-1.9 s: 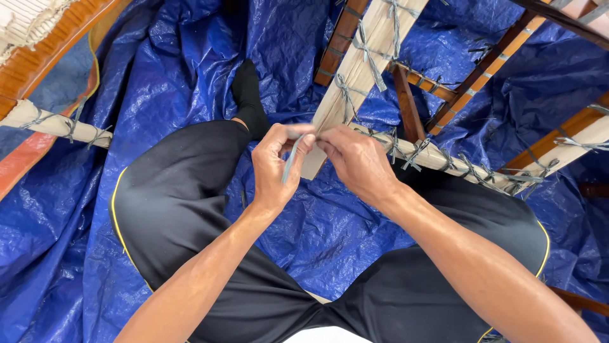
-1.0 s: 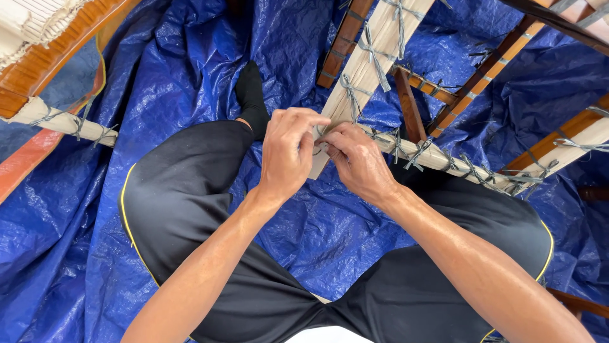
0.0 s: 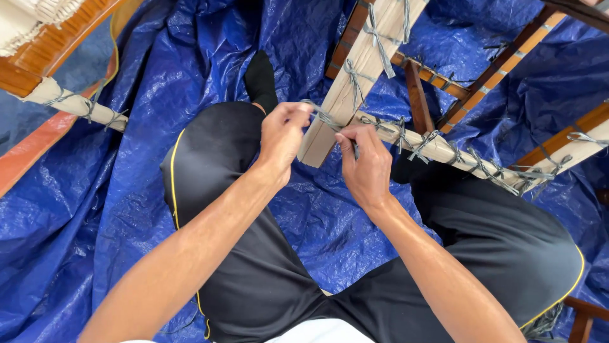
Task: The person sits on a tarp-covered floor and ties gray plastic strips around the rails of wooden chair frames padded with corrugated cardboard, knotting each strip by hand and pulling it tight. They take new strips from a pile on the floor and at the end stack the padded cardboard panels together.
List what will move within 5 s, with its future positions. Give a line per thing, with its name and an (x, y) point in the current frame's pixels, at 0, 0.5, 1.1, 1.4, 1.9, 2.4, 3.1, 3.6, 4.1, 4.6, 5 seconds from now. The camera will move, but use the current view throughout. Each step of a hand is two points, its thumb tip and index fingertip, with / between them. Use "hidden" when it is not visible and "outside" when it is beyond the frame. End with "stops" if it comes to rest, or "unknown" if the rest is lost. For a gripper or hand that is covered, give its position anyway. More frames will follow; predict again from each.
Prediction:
gray plastic strip: (326, 120) (326, 122) (330, 125) (329, 128) (322, 121) (329, 124) (326, 126) (327, 128) (328, 126) (330, 131) (342, 135)
left hand: (309, 111)/(314, 113) (297, 85)/(300, 87) (335, 124)/(329, 128) (327, 128)/(323, 121) (324, 138)/(319, 139) (314, 117)/(323, 113) (324, 128)/(322, 121) (320, 127)/(324, 118) (324, 131)/(322, 122) (323, 134)/(321, 129) (320, 133)/(316, 127)
right hand: (339, 136)/(346, 135) (351, 139)/(355, 145) (334, 137)/(337, 129) (334, 133)/(335, 130) (330, 126)/(332, 119) (329, 125)/(329, 124) (333, 122)/(340, 122) (329, 130)/(331, 123) (333, 131)/(327, 129) (333, 123)/(336, 129) (365, 137)/(369, 142)

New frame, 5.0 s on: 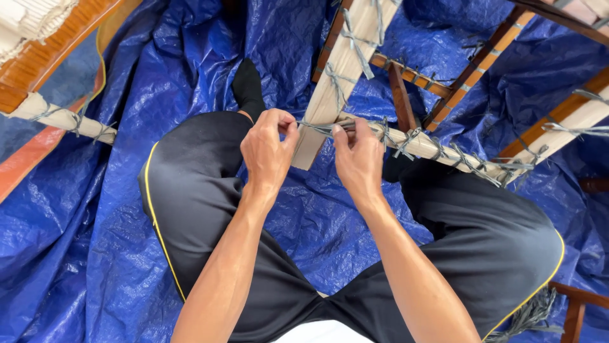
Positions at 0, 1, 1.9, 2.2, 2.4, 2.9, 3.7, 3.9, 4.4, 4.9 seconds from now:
gray plastic strip: (319, 128) (322, 166) stops
gray plastic strip: hidden (451, 245) (557, 274) (565, 152) (412, 121) (358, 121) (320, 161) (320, 161) (321, 162) (307, 146)
left hand: (296, 128)/(292, 123) (206, 129)/(190, 128) (281, 115)/(274, 112) (303, 92)/(300, 88) (328, 106)/(330, 97) (322, 119)/(316, 119) (319, 181)/(301, 165) (313, 176)/(322, 159) (314, 164)/(305, 167) (298, 173)/(283, 176)
right hand: (340, 126)/(346, 132) (454, 248)/(449, 255) (547, 276)/(539, 277) (551, 182)/(548, 186) (413, 124)/(411, 125) (366, 132)/(364, 130) (329, 182)/(336, 180) (318, 177)/(321, 173) (329, 153)/(332, 147) (324, 156)/(329, 152)

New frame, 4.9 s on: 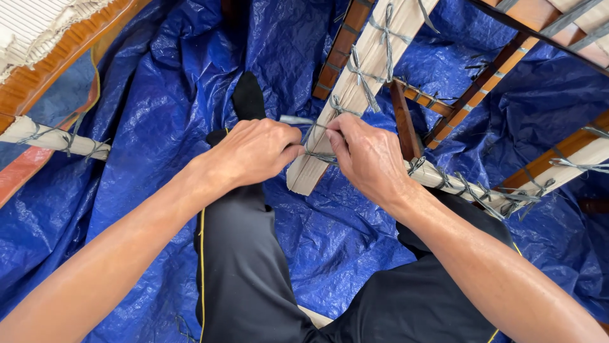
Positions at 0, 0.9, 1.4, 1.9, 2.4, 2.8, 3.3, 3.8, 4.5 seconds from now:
gray plastic strip: (312, 124) (312, 129) (330, 130) (333, 126) (334, 125) (331, 124) (329, 121) (337, 130) (315, 114)
left hand: (301, 150)/(286, 153) (306, 133)/(316, 123) (329, 120)/(327, 130) (308, 94)/(313, 102) (313, 114)/(314, 110) (315, 103)/(314, 100) (301, 87)/(300, 94) (325, 121)/(322, 114) (311, 137)/(304, 134)
right hand: (328, 134)/(333, 130) (325, 149)/(316, 138) (328, 142)/(332, 138) (353, 150)/(358, 149) (345, 140)/(355, 142) (346, 143)/(354, 144) (350, 148)/(360, 149) (348, 154)/(353, 152) (322, 120)/(330, 115)

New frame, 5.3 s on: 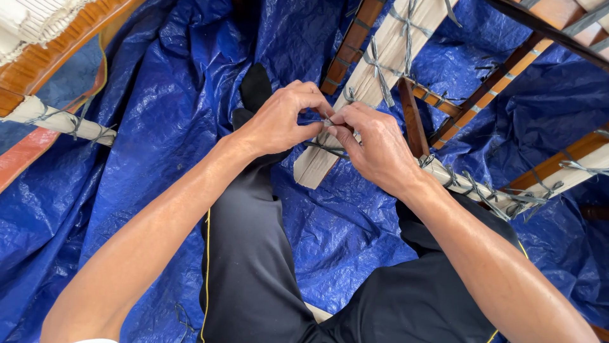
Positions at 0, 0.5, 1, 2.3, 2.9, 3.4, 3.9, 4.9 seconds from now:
gray plastic strip: (327, 122) (332, 121) (330, 118) (335, 109) stops
gray plastic strip: hidden hidden hidden (459, 295) (463, 282) (569, 326) (330, 209) (344, 152)
right hand: (331, 129)/(334, 123) (337, 124)/(340, 116) (333, 127)/(342, 121) (472, 298)/(469, 297) (464, 286)/(459, 287) outside/(581, 341) (338, 223)/(328, 229) (345, 163)/(344, 167)

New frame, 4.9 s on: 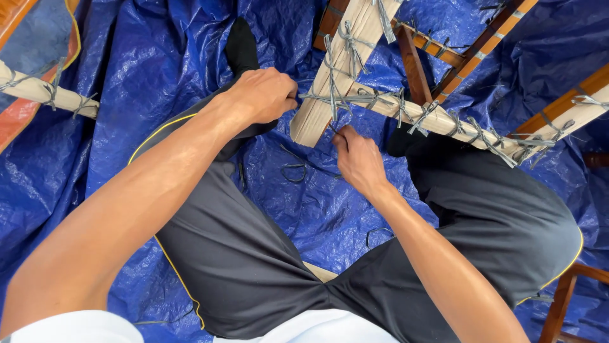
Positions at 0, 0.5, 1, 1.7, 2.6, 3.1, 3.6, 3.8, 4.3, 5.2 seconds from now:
gray plastic strip: (338, 126) (298, 144) (302, 135) (300, 139) (295, 142) (310, 148) (305, 127) (302, 126) (310, 134) (310, 130)
left hand: (293, 103)/(290, 100) (290, 148)/(289, 134) (289, 138)/(292, 132) (296, 166)/(282, 167) (288, 128)/(292, 131) (309, 128)/(301, 143) (279, 96)/(288, 102) (263, 101)/(273, 105) (307, 136)/(306, 130) (293, 120)/(289, 121)
right hand: (339, 138)/(339, 141) (297, 153)/(302, 152) (314, 143)/(306, 131) (306, 140)/(309, 135) (299, 148)/(294, 139) (301, 144)/(309, 144) (324, 144)/(326, 150) (321, 145)/(324, 150) (325, 139)/(319, 138) (316, 136)/(318, 139)

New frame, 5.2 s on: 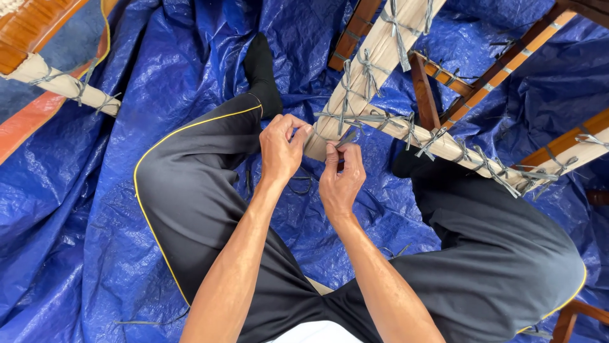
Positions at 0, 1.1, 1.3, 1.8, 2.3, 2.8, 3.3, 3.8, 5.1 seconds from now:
gray plastic strip: (324, 138) (316, 137) (319, 135) (316, 137) (319, 138) (317, 134) (320, 139) (319, 136) (301, 157)
left hand: (309, 128)/(305, 129) (306, 134)/(312, 118) (314, 137)/(316, 124) (314, 139)/(313, 132) (312, 138)/(312, 131) (312, 141)/(309, 135) (313, 144)/(310, 141) (297, 133)/(291, 124) (226, 101)/(220, 109)
right hand: (330, 144)/(331, 147) (319, 137)/(319, 132) (321, 134)/(321, 133) (321, 132)/(327, 132) (317, 142)/(320, 134) (322, 139)/(319, 137) (320, 134)/(319, 135) (339, 147)/(342, 150) (288, 205)/(293, 207)

